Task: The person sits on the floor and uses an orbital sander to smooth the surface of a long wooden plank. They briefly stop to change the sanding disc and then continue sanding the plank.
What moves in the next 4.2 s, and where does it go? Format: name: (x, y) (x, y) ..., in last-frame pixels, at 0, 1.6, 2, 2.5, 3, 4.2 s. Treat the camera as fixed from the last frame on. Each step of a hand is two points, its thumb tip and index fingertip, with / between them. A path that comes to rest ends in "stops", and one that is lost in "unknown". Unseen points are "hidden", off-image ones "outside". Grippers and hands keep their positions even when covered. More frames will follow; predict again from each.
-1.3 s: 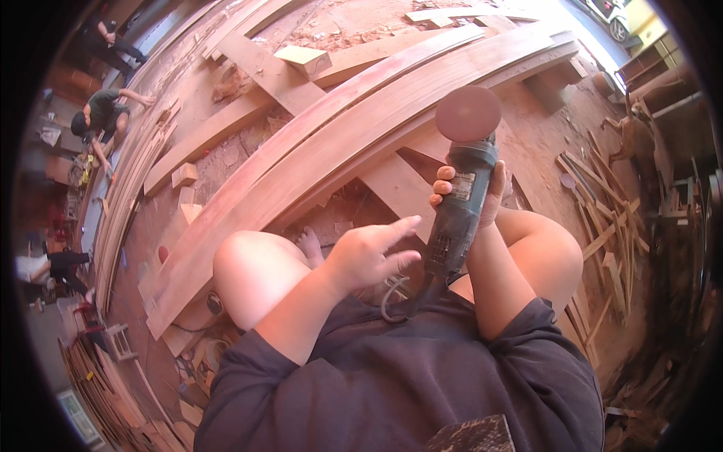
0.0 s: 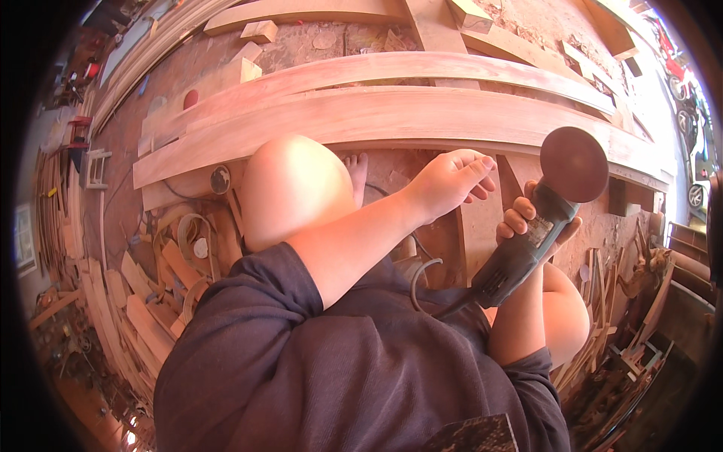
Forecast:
dark green corded sander with orange pad: (533, 235) (538, 240) (533, 235) (528, 229) (513, 231) (500, 215)
reddish-brown sanding disc with white back: (574, 165) (573, 166) (568, 160) (557, 157) (538, 151) (503, 130)
left hand: (487, 157)/(492, 171) (491, 159)/(496, 171) (490, 149)/(496, 162) (481, 148)/(492, 157) (464, 130)/(487, 143) (436, 111)/(475, 136)
right hand: (580, 225)/(535, 182) (579, 225)/(536, 188) (576, 217)/(531, 180) (572, 217)/(524, 184) (564, 211)/(510, 180) (539, 188)/(490, 169)

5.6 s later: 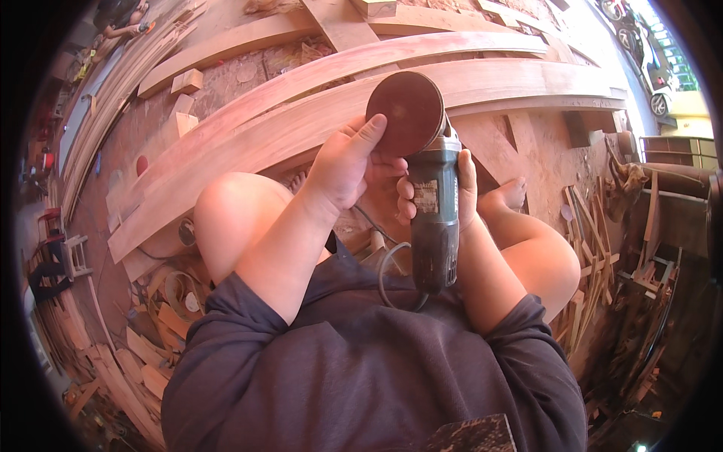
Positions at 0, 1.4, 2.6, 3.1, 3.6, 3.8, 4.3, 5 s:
dark green corded sander with orange pad: (434, 192) (440, 196) (469, 190) (443, 177) (445, 200) (436, 207) (434, 212) (432, 212)
reddish-brown sanding disc with white back: (404, 114) (387, 131) (378, 147) (353, 135) (384, 142) (403, 138) (407, 138) (413, 139)
left hand: (378, 117)/(395, 121) (357, 113)/(363, 111) (359, 118)/(403, 123) (321, 110)/(372, 89) (428, 197)/(386, 93) (442, 188)/(413, 100) (444, 184)/(418, 100) (449, 191)/(421, 101)
right hand: (475, 147)/(405, 154) (470, 167)/(412, 162) (526, 181)/(451, 147) (420, 227)/(466, 155) (490, 169)/(424, 146) (475, 167)/(420, 138) (470, 165)/(416, 131) (468, 167)/(412, 135)

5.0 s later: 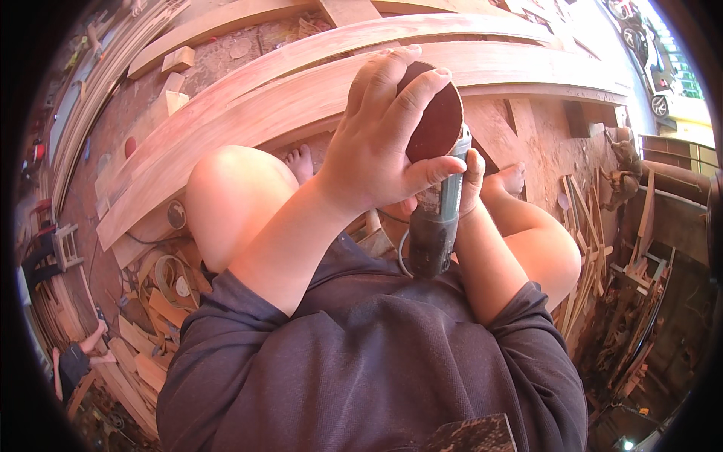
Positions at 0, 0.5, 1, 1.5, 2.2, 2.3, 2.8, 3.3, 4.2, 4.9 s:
dark green corded sander with orange pad: (441, 194) (438, 197) (441, 195) (446, 195) (443, 198) (441, 199) (442, 198) (386, 173) (414, 93) (466, 147)
reddish-brown sanding disc with white back: (428, 114) (431, 118) (436, 118) (450, 118) (441, 125) (440, 126) (435, 124) hidden hidden hidden
left hand: (464, 173)/(438, 74) (462, 166)/(441, 81) (432, 138)/(399, 39) (421, 108)/(431, 131) (421, 125)/(430, 122) (420, 125)/(431, 122) (416, 122)/(423, 120) (317, 109)/(357, 100) (346, 124)/(352, 127) (449, 258)/(428, 192)
right hand: (482, 148)/(420, 112) (481, 146)/(416, 123) (483, 146)/(411, 131) (474, 142)/(411, 121) (482, 145)/(413, 125) (481, 146)/(413, 127) (485, 150)/(409, 144) (370, 209)/(403, 140) (389, 93)/(424, 68) (507, 121)/(464, 106)

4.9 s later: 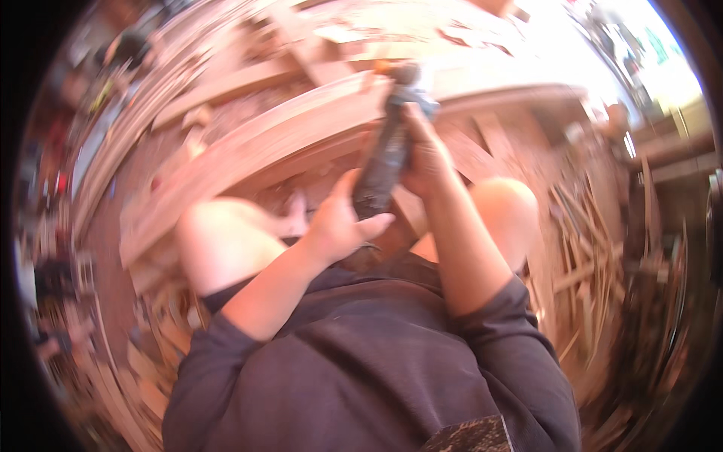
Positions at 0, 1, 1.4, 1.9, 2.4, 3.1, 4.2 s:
dark green corded sander with orange pad: (391, 136) (469, 165) (464, 154) (432, 109) (345, 135) (375, 123) (316, 142)
long wide pale wooden plank: (333, 110) (369, 111) (329, 114) (290, 117) stops
left hand: (389, 218)/(369, 174) (334, 145)/(322, 105) (257, 177)/(252, 132) (202, 183)/(193, 174) (199, 185)/(190, 175) (200, 183)/(191, 174) (203, 178)/(193, 170)
right hand: (408, 105)/(386, 110) (481, 143)/(477, 148) (466, 130)/(465, 134) (412, 106)/(431, 111) (337, 146)/(364, 133) (357, 128)/(385, 129) (309, 153)/(336, 140)

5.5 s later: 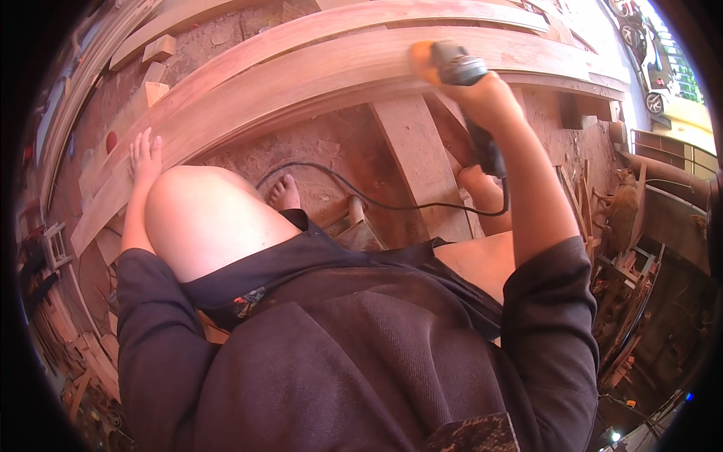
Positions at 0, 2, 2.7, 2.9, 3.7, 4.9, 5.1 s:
dark green corded sander with orange pad: (469, 88) (487, 65) (446, 60) (434, 71) (419, 71) (313, 70) (300, 77)
right hand: (443, 87)/(465, 88) (464, 69)/(481, 75) (427, 67)/(451, 70) (423, 85)/(444, 77) (393, 71)/(424, 79) (291, 86)/(328, 77) (292, 93)/(326, 77)

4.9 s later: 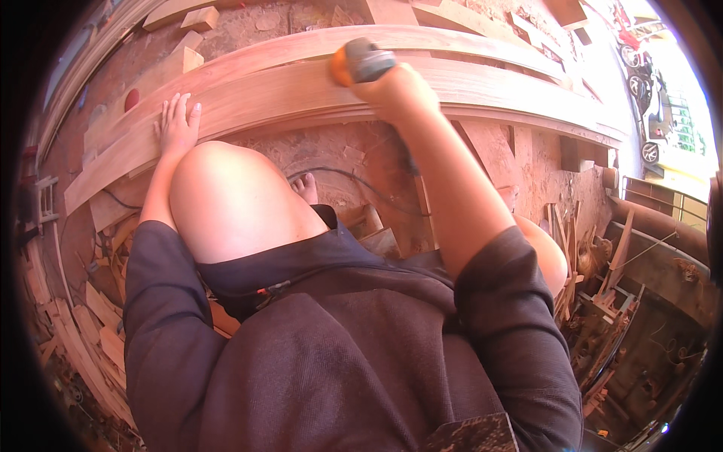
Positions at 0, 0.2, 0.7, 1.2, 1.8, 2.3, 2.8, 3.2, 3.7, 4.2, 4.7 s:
dark green corded sander with orange pad: (377, 79) (365, 82) (500, 117) (366, 110) (524, 156) (532, 151) (537, 153) (542, 160) (534, 134) (437, 112) (546, 139)
long wide pale wooden plank: (328, 86) (328, 86) (328, 86) (328, 86) (315, 83) (258, 102) (212, 124) (409, 70) (426, 80) stops
left hand: (196, 106)/(184, 95) (195, 105)/(185, 94) (193, 107)/(183, 95) (190, 108)/(179, 95) (301, 110)/(298, 64) (281, 111)/(291, 76) (198, 156)/(199, 96) (262, 121)/(251, 73) (224, 88)/(220, 81) stops
right hand: (357, 88)/(386, 90) (357, 95)/(385, 89) (481, 105)/(494, 115) (349, 129)/(378, 114) (524, 130)/(520, 125) (543, 126)/(527, 132) (554, 136)/(539, 137) (550, 147)/(543, 145) (523, 123)/(525, 129) (427, 124)/(456, 118) (533, 125)/(539, 137)

